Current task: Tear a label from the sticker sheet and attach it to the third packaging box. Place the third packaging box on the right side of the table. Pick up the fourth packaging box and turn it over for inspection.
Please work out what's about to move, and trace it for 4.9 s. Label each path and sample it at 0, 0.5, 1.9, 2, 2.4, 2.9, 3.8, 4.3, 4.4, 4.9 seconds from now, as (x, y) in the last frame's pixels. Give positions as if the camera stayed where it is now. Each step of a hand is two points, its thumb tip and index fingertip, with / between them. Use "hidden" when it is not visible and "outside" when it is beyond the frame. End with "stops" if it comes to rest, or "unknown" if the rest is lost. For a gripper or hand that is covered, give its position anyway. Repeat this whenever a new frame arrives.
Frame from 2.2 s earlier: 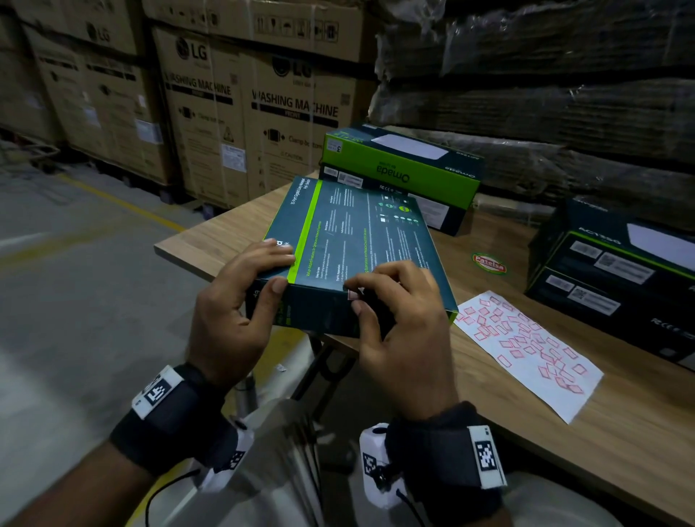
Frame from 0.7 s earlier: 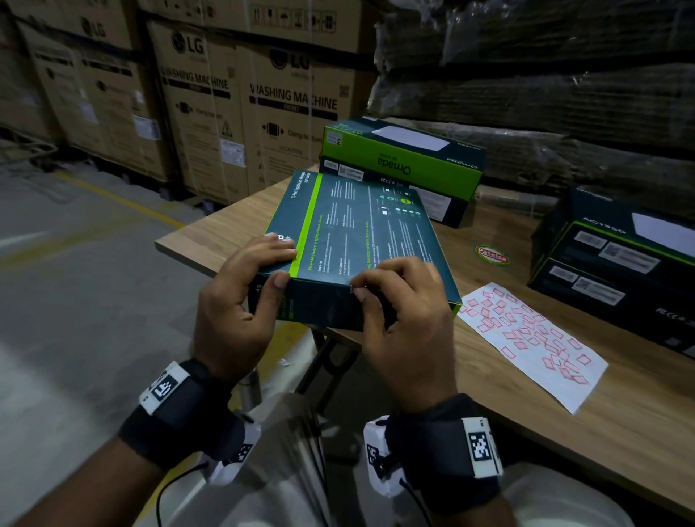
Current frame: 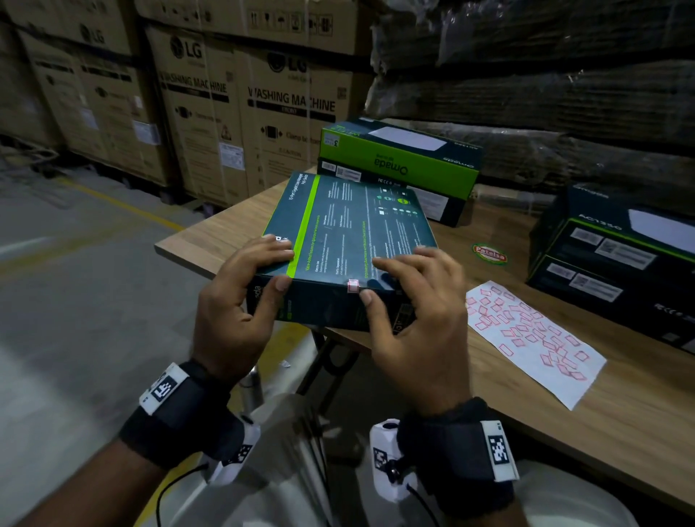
teal Omada network switch box: (350, 246) (347, 243) outside outside outside outside outside outside stops
teal Omada access point box: (418, 199) (418, 199) (418, 199) (418, 199) (418, 199) (418, 199) (418, 199) (418, 199) (418, 199) (393, 158)
left hand: (286, 276)/(286, 254) (308, 322)/(285, 255) (559, 203)/(504, 113) (573, 210)/(523, 143) (624, 233)/(595, 196) (602, 232)/(586, 206) (438, 190)/(441, 165) (446, 208)/(468, 156) (442, 211)/(466, 159) (445, 217)/(460, 164)
right hand: (371, 291)/(382, 263) (363, 335)/(399, 265) outside outside outside outside (615, 200)/(641, 192) (528, 209)/(539, 204) (524, 211)/(535, 206) (505, 215)/(520, 208)

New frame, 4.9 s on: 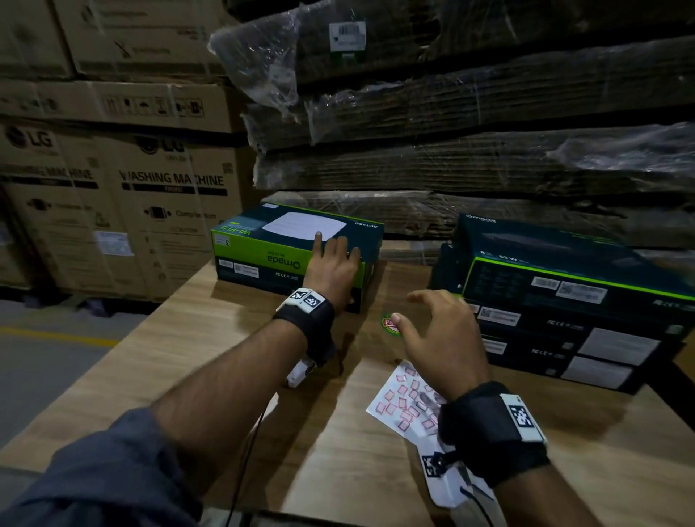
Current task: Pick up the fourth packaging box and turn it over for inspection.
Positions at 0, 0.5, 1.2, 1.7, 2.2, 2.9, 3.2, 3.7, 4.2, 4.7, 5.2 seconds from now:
teal and green Omada AC1350 box: (298, 239) (304, 241) (300, 244) (301, 279) (241, 306) (199, 346) (206, 348) (164, 357) (149, 393) (250, 395) (231, 398)
teal Omada access point box: (280, 278) (285, 281) (138, 437) stops
left hand: (350, 300)/(351, 249) (346, 301)/(349, 260) (291, 296)/(299, 244) (236, 341)/(238, 268) (127, 409)/(116, 297) (52, 469)/outside (131, 446)/(70, 312) outside outside (94, 503)/outside (69, 450)/(26, 378)
right hand: (397, 313)/(408, 300) (396, 320)/(407, 308) (399, 320)/(405, 308) (348, 342)/(371, 256) (322, 348)/(320, 265) (224, 452)/(299, 312) (197, 471)/(267, 329) (250, 434)/(258, 340) (223, 476)/(220, 372) (249, 466)/(265, 368) (318, 479)/(346, 398)

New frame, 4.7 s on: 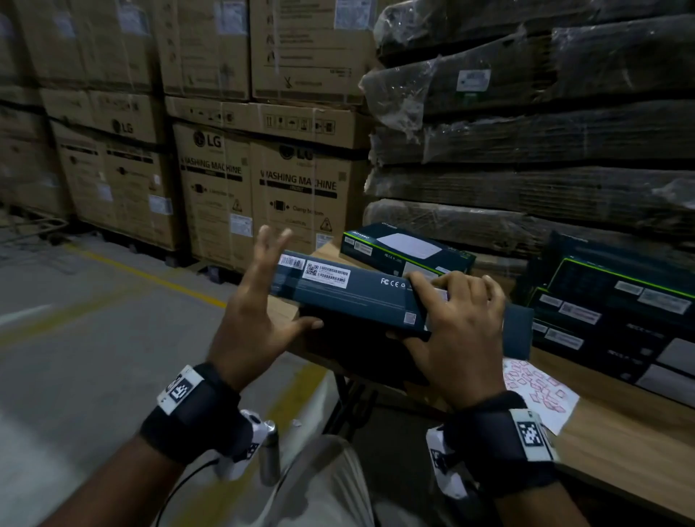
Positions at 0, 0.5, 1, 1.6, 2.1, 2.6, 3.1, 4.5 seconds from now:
teal and green Omada AC1350 box: (391, 304) (375, 307) (350, 291) (352, 295) (368, 310) (371, 293) (373, 288) (421, 281)
left hand: (318, 325)/(288, 238) (294, 305)/(293, 255) (332, 312)/(346, 251) (337, 313)/(344, 262) (357, 325)/(352, 268) (308, 317)/(306, 248) (309, 306)/(287, 248) (377, 342)/(354, 276)
right hand: (397, 333)/(417, 277) (438, 352)/(463, 308) (404, 344)/(434, 290) (408, 344)/(445, 290) (419, 348)/(427, 294) (417, 328)/(436, 264) (407, 327)/(488, 243) (431, 279)/(498, 269)

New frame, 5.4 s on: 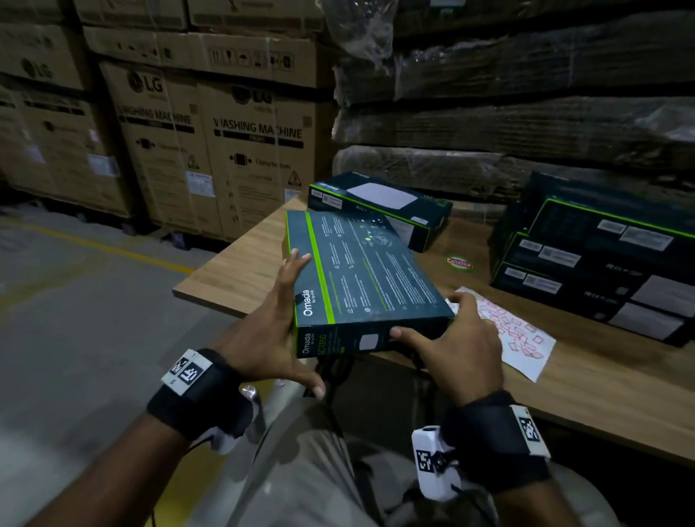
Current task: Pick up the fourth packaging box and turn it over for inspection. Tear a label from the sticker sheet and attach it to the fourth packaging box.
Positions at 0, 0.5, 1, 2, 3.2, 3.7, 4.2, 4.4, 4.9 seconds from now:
teal and green Omada AC1350 box: (361, 280) (363, 280) (371, 283) (374, 285) (375, 287) (376, 287) (376, 288) (374, 287) (385, 293)
white sheet of red stickers: (515, 335) (515, 335) (517, 331) (520, 335) (521, 338) (522, 339) (520, 340) (522, 341) (524, 354)
left hand: (326, 386)/(309, 256) (343, 346)/(328, 273) (347, 348)/(330, 271) (352, 356)/(326, 273) (353, 357)/(331, 276) (354, 356)/(327, 274) (355, 355)/(330, 274) (353, 354)/(326, 273) (422, 341)/(405, 293)
right hand: (389, 327)/(444, 299) (463, 290)/(454, 294) (530, 372)/(504, 336) (487, 345)/(479, 337) (491, 347)/(486, 342) (490, 342)/(488, 342) (495, 342)/(490, 341) (501, 348)/(486, 333) (543, 367)/(518, 343)

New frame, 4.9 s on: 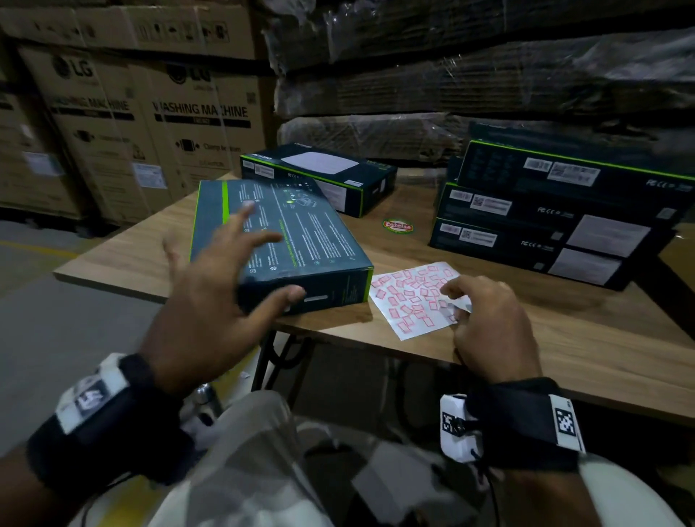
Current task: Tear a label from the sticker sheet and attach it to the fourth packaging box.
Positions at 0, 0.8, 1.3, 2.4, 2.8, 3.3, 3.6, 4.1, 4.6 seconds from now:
white sheet of red stickers: (420, 299) (449, 308) (444, 314) (440, 320) (441, 319) (439, 320) (436, 323) stops
left hand: (303, 294)/(290, 244) (432, 329)/(447, 311) (464, 350)/(455, 308) (462, 393)/(453, 295) (454, 401)/(453, 293) (467, 327)/(463, 301) (431, 307)/(454, 291) stops
right hand: (469, 320)/(443, 297) (503, 320)/(486, 308) (483, 318)/(477, 313) (475, 311)/(479, 306) (479, 308)/(484, 302) (477, 307)/(477, 307) (471, 307)/(468, 307) (469, 303)/(466, 302) (471, 299)/(471, 295)

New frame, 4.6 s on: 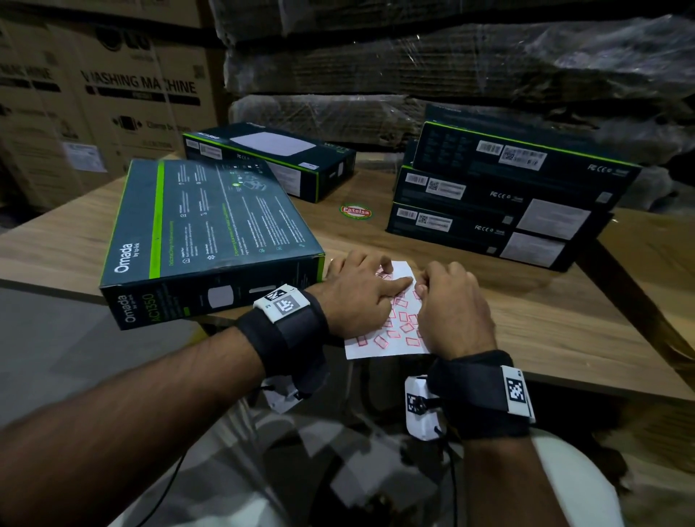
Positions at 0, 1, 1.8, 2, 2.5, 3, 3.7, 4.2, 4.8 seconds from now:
white sheet of red stickers: (390, 311) (391, 310) (394, 310) (395, 311) (395, 311) (395, 311) (395, 311) (404, 310) (401, 298)
left hand: (387, 298)/(411, 280) (388, 297)/(412, 280) (387, 297)/(412, 280) (388, 298)/(412, 280) (389, 296)/(411, 279) (389, 297)/(411, 280) (389, 297)/(413, 279) (393, 289)/(411, 257) (372, 267)/(404, 242)
right hand: (425, 284)/(426, 280) (426, 283)/(424, 286) (423, 284)/(421, 284) (424, 285)/(421, 286) (424, 286)/(420, 286) (423, 287)/(419, 288) (427, 287)/(422, 294) (441, 272)/(436, 277) (423, 302)/(444, 279)

